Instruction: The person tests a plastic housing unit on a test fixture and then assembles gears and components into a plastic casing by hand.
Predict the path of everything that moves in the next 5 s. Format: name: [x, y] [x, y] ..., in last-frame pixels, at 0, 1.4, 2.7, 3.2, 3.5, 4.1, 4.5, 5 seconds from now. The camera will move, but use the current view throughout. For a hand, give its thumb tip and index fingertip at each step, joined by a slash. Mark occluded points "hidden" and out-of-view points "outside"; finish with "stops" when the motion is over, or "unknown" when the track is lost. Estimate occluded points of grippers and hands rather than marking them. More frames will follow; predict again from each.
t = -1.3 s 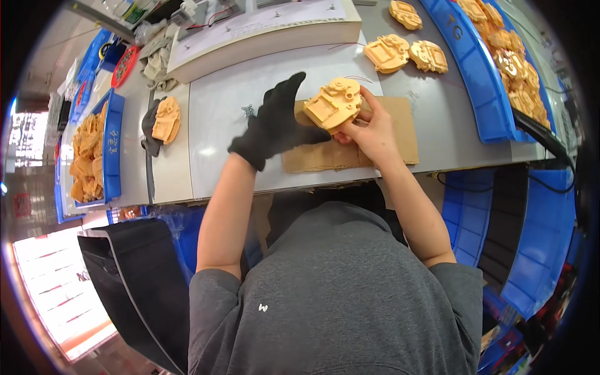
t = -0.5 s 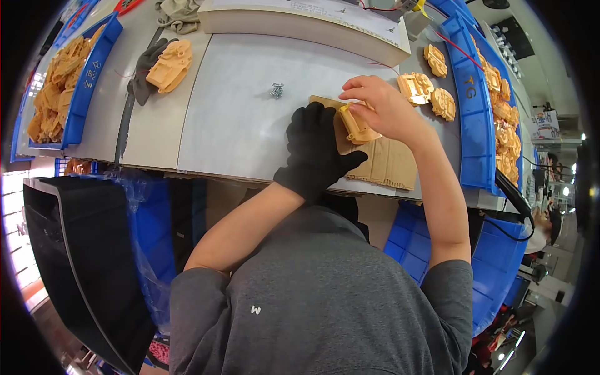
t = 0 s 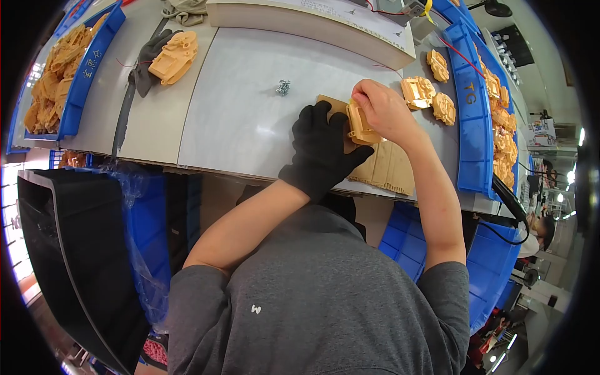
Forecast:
orange plastic casing with white gears: [363, 128] [379, 149] [384, 145] [389, 149] [386, 143] [382, 144] [384, 138] [385, 138]
orange plastic casing cover: [363, 123] [382, 146] [387, 140] [391, 146] [387, 136] [387, 139] [417, 123] [444, 136]
small yellow tape strip: [354, 102] [355, 92] [441, 200] stops
left hand: [360, 146]/[345, 121] [344, 140]/[343, 139] [374, 162]/[375, 106] [380, 165]/[376, 108] [371, 165]/[370, 104] [357, 162]/[358, 115] stops
right hand: [357, 95]/[359, 95] [362, 82]/[360, 89] [451, 208]/[456, 198] [401, 166]/[410, 120] [402, 153]/[403, 110] [398, 157]/[378, 118] [411, 144]/[412, 96] [433, 156]/[443, 118]

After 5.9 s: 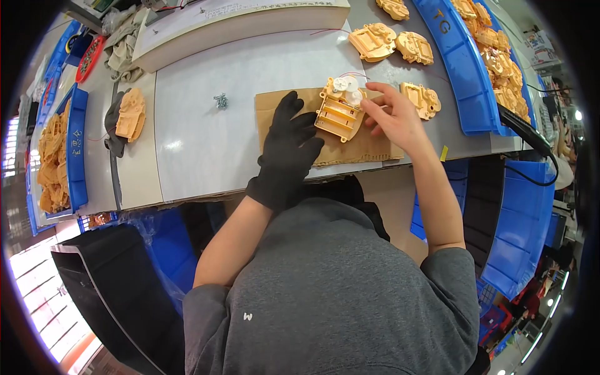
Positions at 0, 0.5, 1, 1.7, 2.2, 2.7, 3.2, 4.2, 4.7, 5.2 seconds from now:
orange plastic casing with white gears: [341, 109] [325, 100] [313, 103] [316, 109] [317, 112] [319, 116] [313, 112] [310, 117] [319, 127] [322, 129]
left hand: [318, 141]/[293, 97] [312, 125]/[308, 96] [321, 125]/[326, 102] [337, 128]/[327, 105] [331, 125]/[327, 104] [329, 135]/[329, 108] [303, 97]/[306, 87] [299, 102]/[306, 92] [302, 113]/[303, 99] [303, 117]/[301, 101]
right hand: [362, 103]/[364, 88] [345, 95]/[350, 87] [348, 105]/[357, 96] [308, 105]/[310, 90] [309, 109]/[309, 97] [318, 105]/[314, 94] [335, 118]/[334, 106] [338, 125]/[332, 112] [347, 106]/[341, 95] [344, 106]/[342, 97]

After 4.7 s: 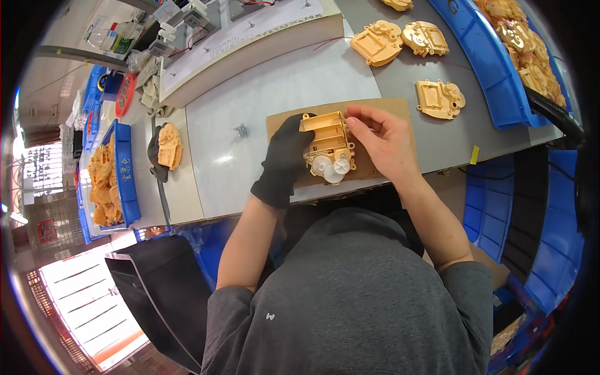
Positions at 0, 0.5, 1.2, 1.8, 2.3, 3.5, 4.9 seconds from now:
left hand: [311, 135]/[313, 119] [313, 138]/[312, 121] [313, 145]/[306, 126] [311, 142]/[303, 123] [307, 138]/[301, 121] [308, 153]/[299, 132] [337, 154]/[309, 112]
right hand: [351, 122]/[346, 111] [350, 122]/[348, 112] [342, 124]/[349, 108] [341, 122]/[343, 98] [341, 141]/[347, 112] [345, 142]/[334, 99] [333, 133]/[320, 104]

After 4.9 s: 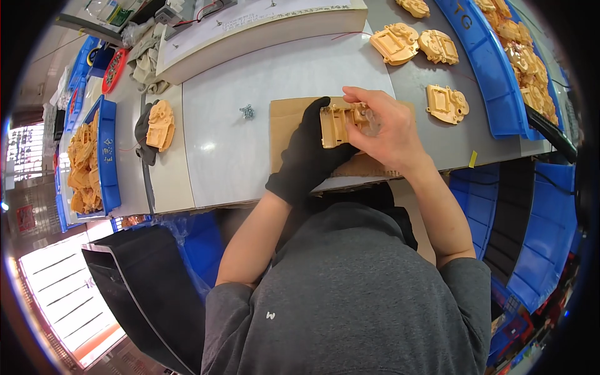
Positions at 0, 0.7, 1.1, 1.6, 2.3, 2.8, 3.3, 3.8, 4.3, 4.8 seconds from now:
orange plastic casing with white gears: [345, 125] [334, 126] [332, 130] [338, 125] [340, 121] [338, 120] [337, 121] [334, 122] [335, 123] [340, 127]
left hand: [352, 145]/[327, 99] [354, 142]/[336, 107] [356, 143]/[338, 111] [356, 145]/[340, 114] [351, 135]/[338, 112] [345, 125]/[338, 116] [341, 124]/[338, 116] [325, 118]/[330, 117] [325, 119]/[330, 120] [341, 129]/[335, 116]
right hand: [355, 123]/[348, 92] [329, 116]/[338, 117] [329, 116]/[336, 118] [333, 111]/[338, 110] [343, 99]/[334, 76] [343, 97]/[335, 74] [344, 97]/[338, 75] [361, 98]/[357, 82] stops

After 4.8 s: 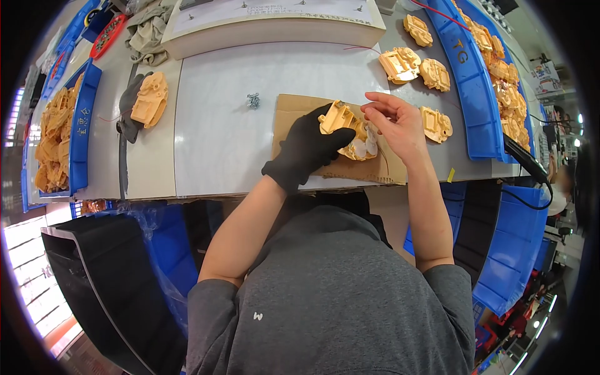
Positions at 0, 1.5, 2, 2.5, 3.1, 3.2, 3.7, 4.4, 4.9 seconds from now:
orange plastic casing with white gears: [349, 130] [349, 130] [345, 130] [335, 119] [338, 119] [336, 120] [345, 117] [350, 120] [350, 120]
brown cardboard sheet: [340, 141] [340, 141] [340, 141] [340, 141] [340, 141] [340, 141] [337, 123] stops
left hand: [352, 132]/[343, 119] [351, 139]/[343, 113] [336, 127]/[331, 103] [335, 102]/[339, 90] [337, 104]/[343, 94] [333, 102]/[339, 92] [350, 145]/[345, 85] [351, 136]/[346, 89] [349, 137]/[346, 89]
right hand: [368, 110]/[366, 95] [358, 108]/[356, 92] [368, 118]/[368, 102] [365, 123]/[371, 99] [367, 122]/[375, 100] [365, 127]/[372, 105] [366, 132]/[372, 113] stops

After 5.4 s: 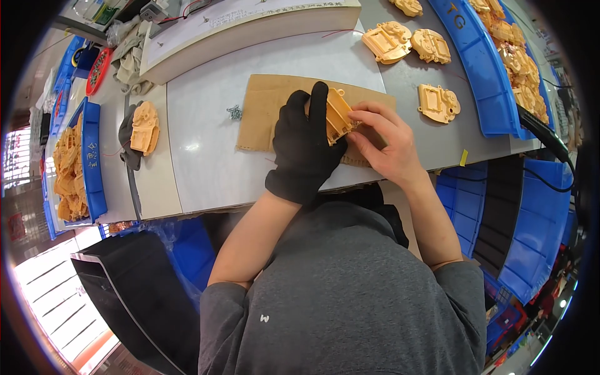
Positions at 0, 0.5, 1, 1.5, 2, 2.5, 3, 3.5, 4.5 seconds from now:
orange plastic casing with white gears: [336, 116] [331, 109] [335, 112] [335, 111] [338, 110] [337, 113] [321, 103] [320, 104] [332, 116]
left hand: [339, 134]/[323, 86] [336, 133]/[319, 86] [336, 136]/[319, 97] [336, 136]/[321, 94] [335, 137]/[321, 92] [335, 135]/[323, 94] [330, 125]/[318, 88] [329, 126]/[318, 89] [340, 142]/[323, 93]
right hand: [356, 134]/[354, 114] [367, 122]/[353, 112] [357, 119]/[331, 103] [353, 115]/[317, 89] [354, 112]/[321, 88] [355, 95]/[329, 62] [393, 110]/[388, 93] [389, 123]/[392, 107] [393, 125]/[394, 109]

